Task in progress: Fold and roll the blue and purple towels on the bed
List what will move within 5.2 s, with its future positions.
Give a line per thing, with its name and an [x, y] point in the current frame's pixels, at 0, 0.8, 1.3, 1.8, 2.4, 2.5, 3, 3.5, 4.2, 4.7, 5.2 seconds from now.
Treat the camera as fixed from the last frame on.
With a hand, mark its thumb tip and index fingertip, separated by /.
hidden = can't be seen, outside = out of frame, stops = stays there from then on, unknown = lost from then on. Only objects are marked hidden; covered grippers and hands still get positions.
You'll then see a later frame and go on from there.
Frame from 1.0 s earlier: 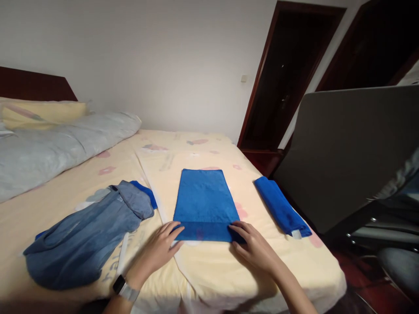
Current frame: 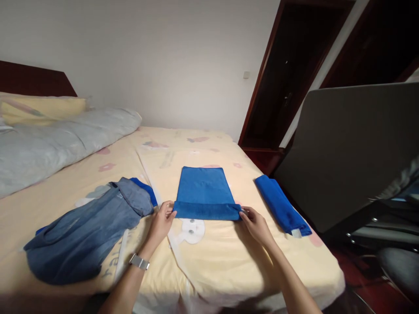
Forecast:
medium blue towel: [206, 194] [205, 204] [205, 205] [205, 199] [206, 211] [206, 210] [205, 210] [205, 209] [205, 209] [205, 200] [205, 199]
left hand: [176, 211]/[174, 204] [189, 237]/[199, 222] [181, 235]/[195, 224] [175, 217]/[178, 211] [173, 227]/[172, 222] [172, 226]/[172, 223] [186, 230]/[193, 221] [184, 237]/[191, 222] [169, 234]/[182, 223] [177, 207]/[176, 202] [179, 208]/[174, 215]
right hand: [241, 212]/[240, 210] [226, 239]/[218, 222] [236, 238]/[225, 220] [242, 222]/[236, 218] [241, 228]/[241, 218] [242, 227]/[240, 218] [228, 231]/[223, 218] [231, 236]/[225, 220] [245, 240]/[233, 220] [240, 210]/[238, 205] [236, 210]/[236, 217]

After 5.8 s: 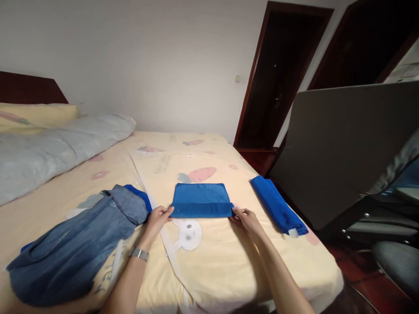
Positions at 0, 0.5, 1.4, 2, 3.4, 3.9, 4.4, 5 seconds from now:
medium blue towel: [202, 201] [205, 221] [204, 222] [204, 210] [201, 209] [204, 211] [235, 207] [271, 199]
left hand: [176, 207]/[169, 215] [173, 230]/[165, 233] [177, 247]/[188, 232] [171, 212]/[172, 206] [174, 210]/[172, 213] [179, 211]/[172, 206] [200, 189]/[200, 178] [241, 235]/[250, 237]
right hand: [232, 207]/[238, 213] [243, 233]/[248, 233] [236, 243]/[227, 226] [238, 213]/[235, 206] [230, 209]/[230, 201] [230, 208]/[230, 210] [273, 221]/[270, 211] [286, 211]/[292, 210]

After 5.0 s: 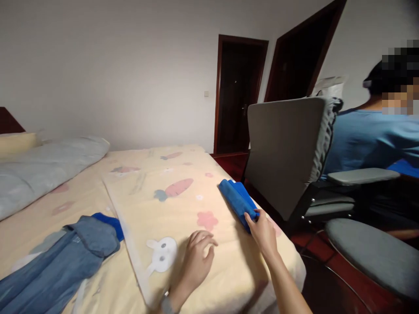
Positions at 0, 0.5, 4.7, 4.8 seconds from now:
grayish purple towel with lettering: [56, 266] [25, 294] [113, 111] [132, 156]
left hand: [209, 245]/[216, 245] [58, 282]/[58, 271] outside/[7, 21] unknown
right hand: [249, 213]/[255, 210] [236, 214]/[241, 208] [216, 78]/[216, 85] [216, 151]/[214, 157]

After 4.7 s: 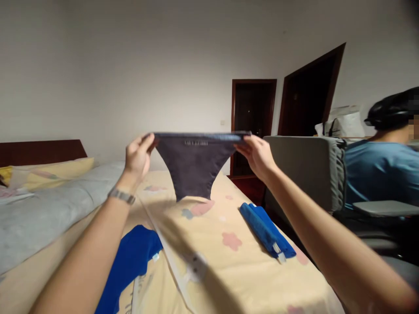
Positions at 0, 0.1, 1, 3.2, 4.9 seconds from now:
grayish purple towel with lettering: [195, 161] [199, 183] [202, 242] [201, 237] [200, 229]
right hand: [244, 140]/[244, 143] [244, 181]/[243, 184] [242, 271]/[250, 287] [237, 255]/[234, 256] [232, 243]/[231, 242]

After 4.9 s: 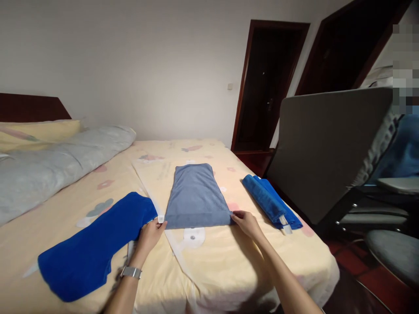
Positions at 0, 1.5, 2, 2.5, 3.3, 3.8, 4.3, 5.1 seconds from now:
grayish purple towel with lettering: [197, 198] [199, 213] [200, 203] [199, 202] [199, 204] [201, 220] [201, 218] [200, 207]
left hand: [165, 221]/[165, 223] [170, 254]/[178, 242] unknown
right hand: [231, 213]/[231, 212] [242, 243]/[228, 230] [236, 219]/[232, 214] [235, 215]/[233, 215] [235, 213]/[239, 216] [244, 241]/[249, 244] [232, 260]/[218, 242] [236, 217]/[233, 217]

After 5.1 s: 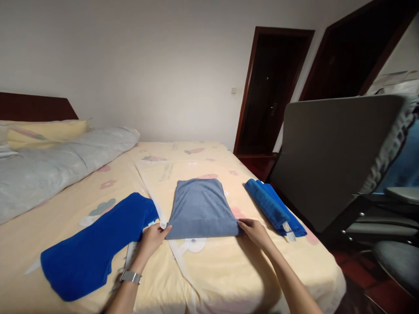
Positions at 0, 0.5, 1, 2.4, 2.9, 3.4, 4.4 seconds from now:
grayish purple towel with lettering: [202, 210] [202, 210] [203, 213] [202, 208] [202, 209] [206, 229] [204, 217]
left hand: [172, 225]/[167, 234] [173, 224]/[169, 230] [170, 224]/[164, 227] [173, 220]/[171, 226] [173, 216]/[169, 218] unknown
right hand: [239, 222]/[236, 221] [237, 220]/[241, 228] [244, 224]/[244, 227] [236, 216]/[235, 215] [237, 213]/[236, 214] [247, 237]/[245, 236] [242, 225]/[240, 215]

